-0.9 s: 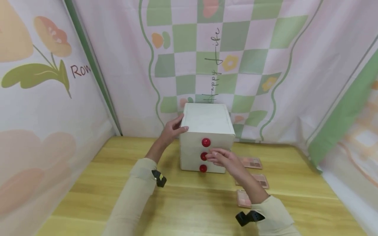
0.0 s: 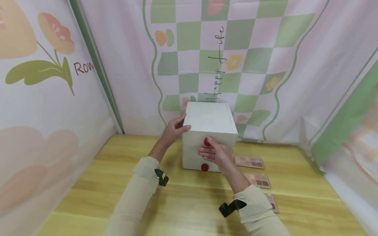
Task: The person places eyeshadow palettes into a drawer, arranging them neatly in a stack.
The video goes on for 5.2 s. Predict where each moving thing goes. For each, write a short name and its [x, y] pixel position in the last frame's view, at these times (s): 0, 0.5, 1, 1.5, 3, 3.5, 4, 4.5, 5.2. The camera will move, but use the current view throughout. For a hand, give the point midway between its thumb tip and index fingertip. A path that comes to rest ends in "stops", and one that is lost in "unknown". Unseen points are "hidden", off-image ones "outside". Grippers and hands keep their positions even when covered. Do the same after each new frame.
white drawer with red knob: [209, 141] [209, 143] [210, 145] [210, 148] [211, 159] stops
right hand: [213, 142] [213, 145] [213, 151] [213, 158] [213, 179] [212, 181] [213, 185] [224, 194] [267, 180]

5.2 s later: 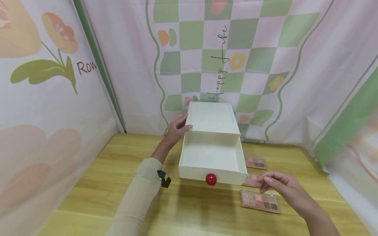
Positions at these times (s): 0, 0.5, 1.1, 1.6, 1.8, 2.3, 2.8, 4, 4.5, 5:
right hand: [270, 181] [282, 166] [278, 157] [273, 162] [272, 163] [269, 163] [266, 163] [266, 164] [267, 164] [269, 162]

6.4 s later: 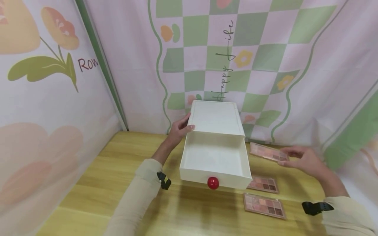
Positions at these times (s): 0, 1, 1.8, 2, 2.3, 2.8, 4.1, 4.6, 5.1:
pink eyeshadow palette: [269, 153] [274, 148] [271, 141] [266, 141] [258, 140] [245, 143] [215, 149] [208, 153] [206, 155]
right hand: [288, 157] [294, 151] [294, 145] [288, 145] [279, 146] [267, 148] [234, 153] [227, 155] [224, 158]

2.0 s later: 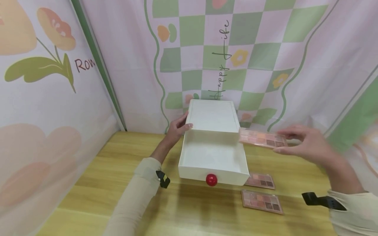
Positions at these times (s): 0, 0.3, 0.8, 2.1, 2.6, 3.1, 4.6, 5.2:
pink eyeshadow palette: [263, 138] [254, 137] [242, 141] [213, 147] [206, 151] [204, 154] [204, 157] [204, 157]
right hand: [284, 141] [275, 142] [263, 145] [231, 150] [224, 153] [222, 155] [238, 145] [255, 150]

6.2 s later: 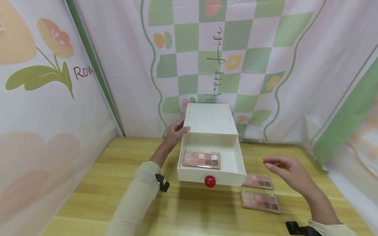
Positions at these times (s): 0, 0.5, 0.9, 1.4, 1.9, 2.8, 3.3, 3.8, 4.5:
right hand: [273, 163] [278, 164] [280, 168] [276, 175] [272, 178] [269, 182] stops

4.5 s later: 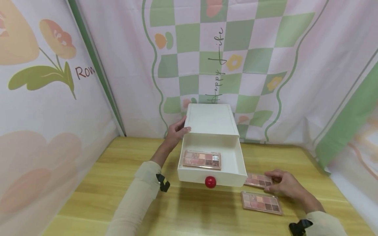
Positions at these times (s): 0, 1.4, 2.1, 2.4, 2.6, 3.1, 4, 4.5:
pink eyeshadow palette: [258, 180] [258, 173] [261, 169] [262, 167] [262, 166] [264, 163] [268, 155] [261, 152]
right hand: [272, 182] [274, 175] [277, 170] [279, 169] [280, 168] [283, 166] [290, 160] [283, 156]

